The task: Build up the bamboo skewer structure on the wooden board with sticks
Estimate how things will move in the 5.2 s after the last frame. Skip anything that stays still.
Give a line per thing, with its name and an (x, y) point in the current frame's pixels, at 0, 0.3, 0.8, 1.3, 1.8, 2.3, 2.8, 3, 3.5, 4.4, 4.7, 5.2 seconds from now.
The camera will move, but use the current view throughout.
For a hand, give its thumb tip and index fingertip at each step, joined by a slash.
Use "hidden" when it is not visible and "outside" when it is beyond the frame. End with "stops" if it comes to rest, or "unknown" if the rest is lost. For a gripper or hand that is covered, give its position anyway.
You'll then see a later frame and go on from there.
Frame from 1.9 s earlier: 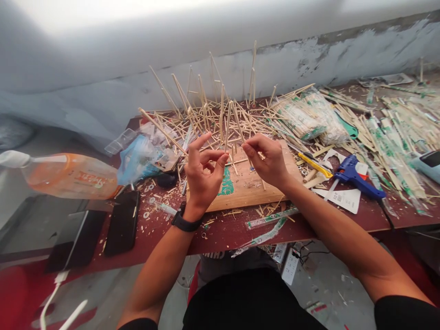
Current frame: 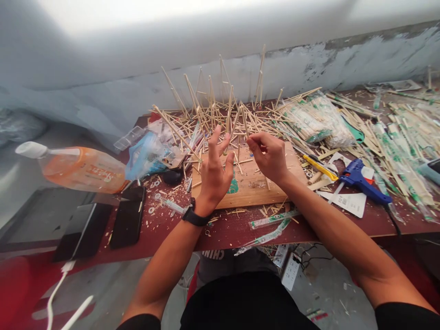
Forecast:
A-shaped bamboo stick frame with green and blue caps: (239, 131) (240, 132) (237, 130) (238, 130) (239, 131) (241, 147) (242, 151) (242, 151) (246, 152) (250, 157) (259, 176) (269, 187)
left hand: (231, 155)/(222, 125) (232, 156)/(222, 126) (234, 156)/(222, 126) (234, 156)/(222, 127) (238, 155)/(218, 127) (250, 161)/(223, 133) (248, 162)/(224, 135) (242, 157)/(220, 133) (246, 157)/(224, 137) (237, 162)/(245, 139) (258, 182)/(270, 160) (265, 198)/(273, 167)
right hand: (248, 140)/(247, 148) (248, 140)/(248, 147) (248, 141)/(246, 144) (248, 142)/(247, 144) (250, 146)/(251, 152) (251, 156)/(255, 160) (250, 157)/(254, 162) (252, 157)/(255, 160) (242, 166)/(249, 172) (254, 168)/(266, 174) (263, 186)/(277, 189) (268, 195)/(289, 192)

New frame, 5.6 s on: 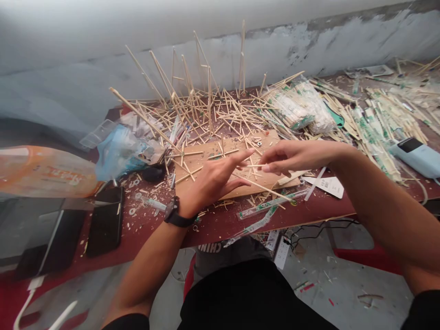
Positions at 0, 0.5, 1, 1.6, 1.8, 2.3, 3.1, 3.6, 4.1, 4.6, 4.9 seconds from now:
A-shaped bamboo stick frame with green and blue caps: (254, 175) (255, 168) (248, 162) (250, 161) stops
left hand: (251, 185)/(254, 151) (246, 173)/(247, 146) (237, 162)/(236, 140) (231, 161)/(232, 141) (232, 162)/(232, 143) (234, 161)/(234, 144) (234, 162)/(235, 145) (235, 162)/(237, 145) (242, 170)/(247, 143) stops
right hand: (263, 174)/(272, 174) (283, 160)/(283, 159) (249, 168)/(254, 171) (245, 172)/(252, 175) (245, 171)/(251, 174) (247, 171)/(250, 171) (252, 166)/(249, 168) (253, 166)/(250, 170) (254, 165)/(251, 168) (253, 164)/(251, 166) (251, 164)/(248, 164)

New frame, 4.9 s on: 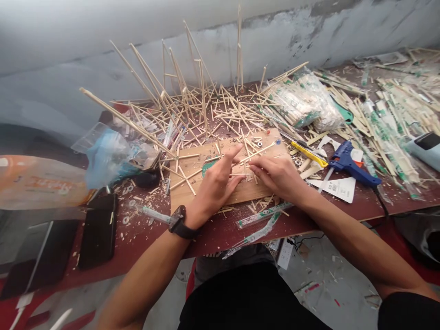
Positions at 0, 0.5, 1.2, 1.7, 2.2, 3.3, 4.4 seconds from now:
left hand: (241, 173)/(243, 146) (241, 174)/(244, 149) (242, 174)/(244, 148) (241, 173)/(241, 147) (239, 173)/(238, 146) (232, 165)/(237, 146) (242, 175)/(241, 145)
right hand: (251, 167)/(248, 167) (252, 168)/(250, 172) (253, 168)/(249, 172) (254, 165)/(250, 168) (261, 162)/(255, 164) (249, 169)/(250, 175) (251, 168)/(254, 175)

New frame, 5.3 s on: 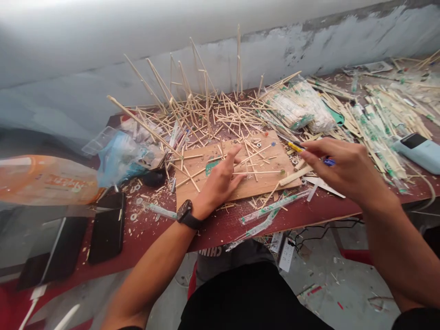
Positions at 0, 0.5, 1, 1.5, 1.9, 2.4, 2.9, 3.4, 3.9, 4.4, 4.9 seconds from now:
blue hot glue gun: (330, 161) (339, 159) (347, 157) (404, 140) (320, 145) (282, 136) (267, 142) (265, 145) (264, 146) (281, 143) (273, 151)
right hand: (303, 154)/(297, 154) (329, 171)/(343, 169) (339, 168)/(356, 163) (367, 154)/(387, 149) (304, 158)/(305, 156) (259, 155)/(264, 154) (255, 158)/(259, 154) (255, 158)/(260, 156) (255, 159)/(260, 156) (268, 159)/(272, 158) (264, 165)/(279, 165)

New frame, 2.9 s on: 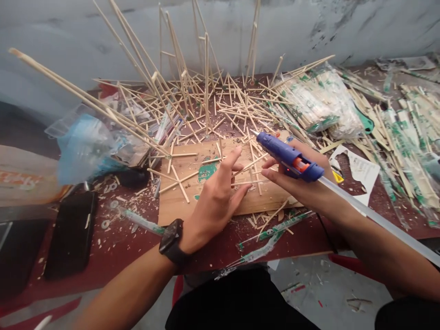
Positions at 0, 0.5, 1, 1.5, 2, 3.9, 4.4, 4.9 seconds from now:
A-shaped bamboo stick frame with green and blue caps: (256, 172) (257, 172) (257, 173) (257, 172) (258, 173) (251, 161) (252, 162) (256, 164)
blue hot glue gun: (290, 158) (285, 160) (283, 161) (312, 162) (294, 169) (408, 135) (319, 176) (369, 128)
left hand: (246, 181)/(243, 148) (246, 182)/(246, 151) (248, 183)/(247, 152) (245, 183)/(241, 150) (245, 184)/(242, 151) (239, 175)/(236, 153) (241, 180)/(235, 153) (247, 182)/(237, 155)
right hand: (264, 170)/(271, 166) (264, 170)/(271, 168) (263, 170)/(270, 168) (282, 175)/(286, 172) (275, 182)/(295, 184) (339, 169)/(324, 155) (286, 186)/(301, 184) (313, 140)/(322, 142)

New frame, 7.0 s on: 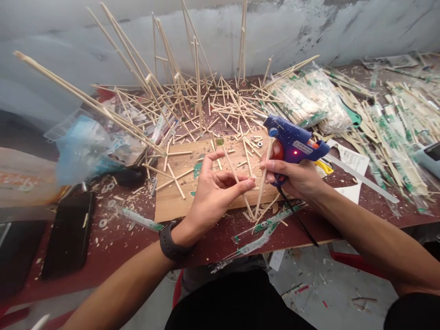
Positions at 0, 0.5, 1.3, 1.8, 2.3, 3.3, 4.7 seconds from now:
A-shaped bamboo stick frame with green and blue caps: (250, 181) (250, 182) (257, 182) (256, 181) (238, 163) (224, 153) (231, 165)
blue hot glue gun: (295, 143) (294, 143) (300, 140) (300, 140) (333, 120) (274, 193) (310, 155)
left hand: (256, 181)/(228, 157) (258, 183)/(228, 161) (252, 177)/(229, 160) (251, 175)/(228, 158) (236, 163)/(208, 147) (226, 157)/(199, 143) (229, 162)/(214, 156)
right hand: (262, 163)/(274, 155) (263, 164)/(274, 155) (269, 162)/(277, 154) (271, 160)/(275, 152) (301, 123)/(303, 135) (256, 201)/(272, 190) (280, 158)/(298, 164)

